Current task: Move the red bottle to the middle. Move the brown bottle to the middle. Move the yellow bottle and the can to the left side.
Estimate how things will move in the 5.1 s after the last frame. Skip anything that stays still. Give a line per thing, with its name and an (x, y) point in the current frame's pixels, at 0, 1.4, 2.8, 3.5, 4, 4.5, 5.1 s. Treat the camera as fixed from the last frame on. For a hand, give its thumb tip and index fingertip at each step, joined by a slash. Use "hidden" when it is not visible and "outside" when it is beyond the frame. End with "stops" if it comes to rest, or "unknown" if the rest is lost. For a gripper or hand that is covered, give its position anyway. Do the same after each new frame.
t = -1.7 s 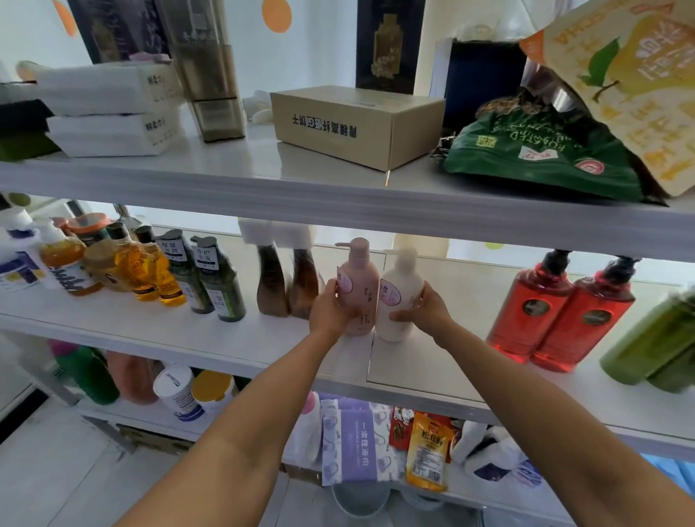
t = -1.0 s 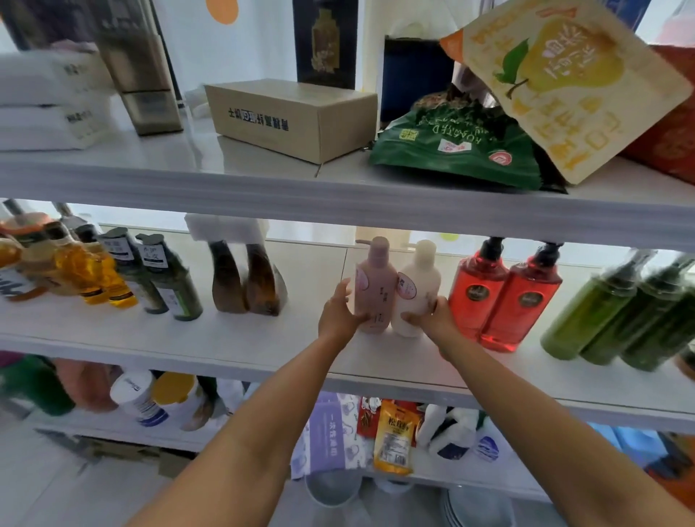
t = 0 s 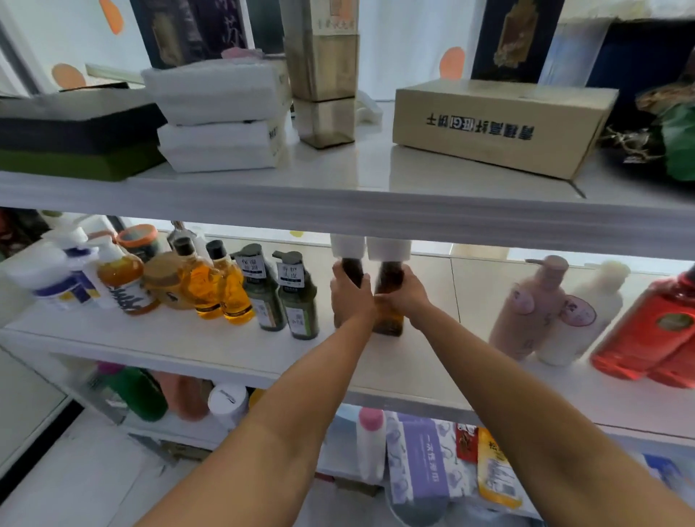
brown spray bottle: (350, 277) (395, 307) stops
brown spray bottle: (389, 293) (438, 316) stops
dark green pump bottle: (262, 291) (265, 289) (314, 291) stops
dark green pump bottle: (298, 299) (305, 297) (359, 304) stops
yellow bottle with black cap: (200, 283) (200, 283) (200, 283) (197, 279) (227, 282) (210, 280) (210, 280)
yellow bottle with black cap: (231, 287) (231, 287) (231, 287) (223, 282) (257, 286) (239, 286) (239, 286)
left hand: (362, 275)/(339, 261) (263, 314)/(249, 294) (264, 308)/(262, 306) (203, 287)/(197, 254) (237, 290)/(232, 257) (174, 287)/(165, 251) (168, 279)/(175, 247)
right hand: (373, 296)/(394, 265) (284, 318)/(308, 293) (331, 340)/(360, 332) (217, 291)/(248, 276) (257, 298)/(279, 290) (200, 319)/(219, 320) (187, 291)/(201, 258)

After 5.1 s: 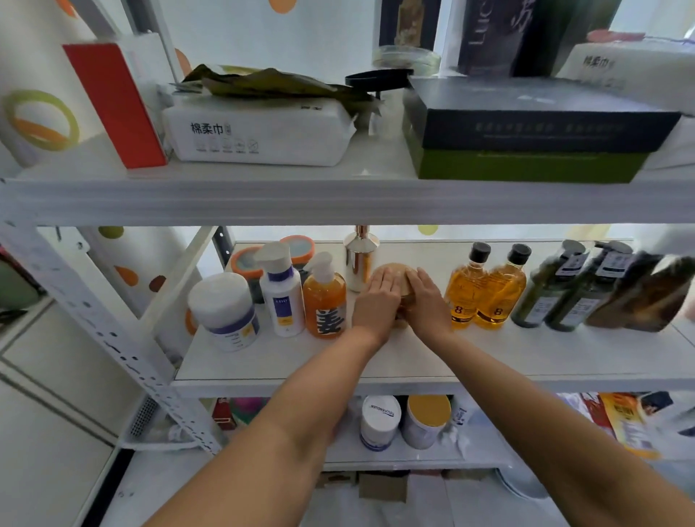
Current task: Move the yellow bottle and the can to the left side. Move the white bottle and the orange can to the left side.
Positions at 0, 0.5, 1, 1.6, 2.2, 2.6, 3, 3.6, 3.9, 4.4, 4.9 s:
tan jar with gold lid: (395, 291) (408, 299) (421, 299) stops
orange pump bottle: (325, 301) (325, 301) (330, 307) (370, 304) (374, 299) stops
white and blue pump bottle: (282, 293) (282, 293) (282, 293) (282, 293) (284, 293) (289, 292) (325, 291) stops
white tub with blue band: (226, 311) (226, 311) (226, 311) (226, 311) (230, 308) (244, 310) (277, 302) (286, 301) stops
grey can with orange rim: (250, 269) (250, 269) (250, 269) (250, 269) (250, 269) (250, 269) (250, 269) (250, 269) (250, 269) (257, 267) (266, 254)
left hand: (389, 295)/(395, 258) (399, 307)/(402, 271) (332, 274)/(334, 245) (374, 274)/(381, 247) (254, 309)/(217, 274) (258, 311)/(234, 278) (287, 312)/(270, 273) (281, 290)/(267, 259) (237, 271)/(237, 259) (251, 268)/(250, 274) (265, 254)/(261, 251)
right hand: (401, 305)/(409, 267) (405, 303)/(411, 262) (311, 312)/(333, 270) (370, 293)/(377, 280) (265, 314)/(287, 277) (271, 301)/(294, 274) (305, 295)/(331, 278) (298, 263)/(338, 228) (324, 215)/(331, 212) (313, 224)/(300, 221) (299, 246)/(296, 240)

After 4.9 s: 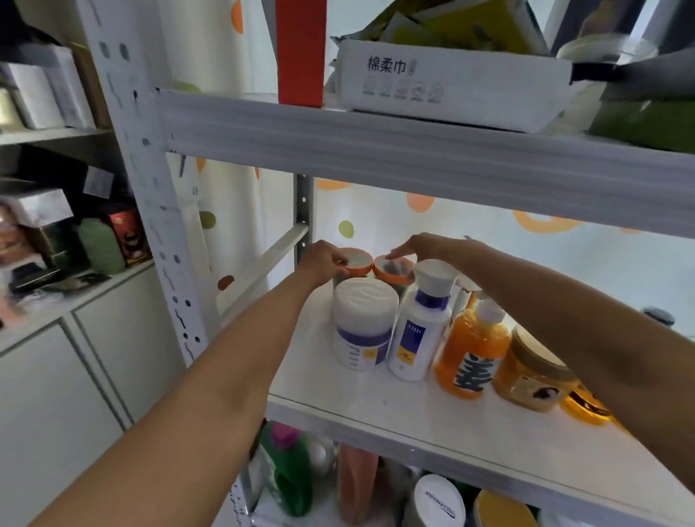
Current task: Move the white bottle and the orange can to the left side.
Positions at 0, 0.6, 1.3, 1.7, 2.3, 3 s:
shiny silver pump bottle: (465, 291) (465, 291) (468, 285) (438, 264) (380, 224) (295, 290)
grey can with orange rim: (352, 269) (371, 272) (374, 272) (375, 273) (375, 273) hidden
left hand: (354, 267)/(348, 265) (373, 267)/(368, 263) (445, 262)/(433, 246) (427, 257)/(414, 228) (374, 257)/(352, 204) (310, 318)/(294, 283)
right hand: (394, 267)/(389, 261) (415, 267)/(407, 256) (463, 256)/(468, 254) unknown

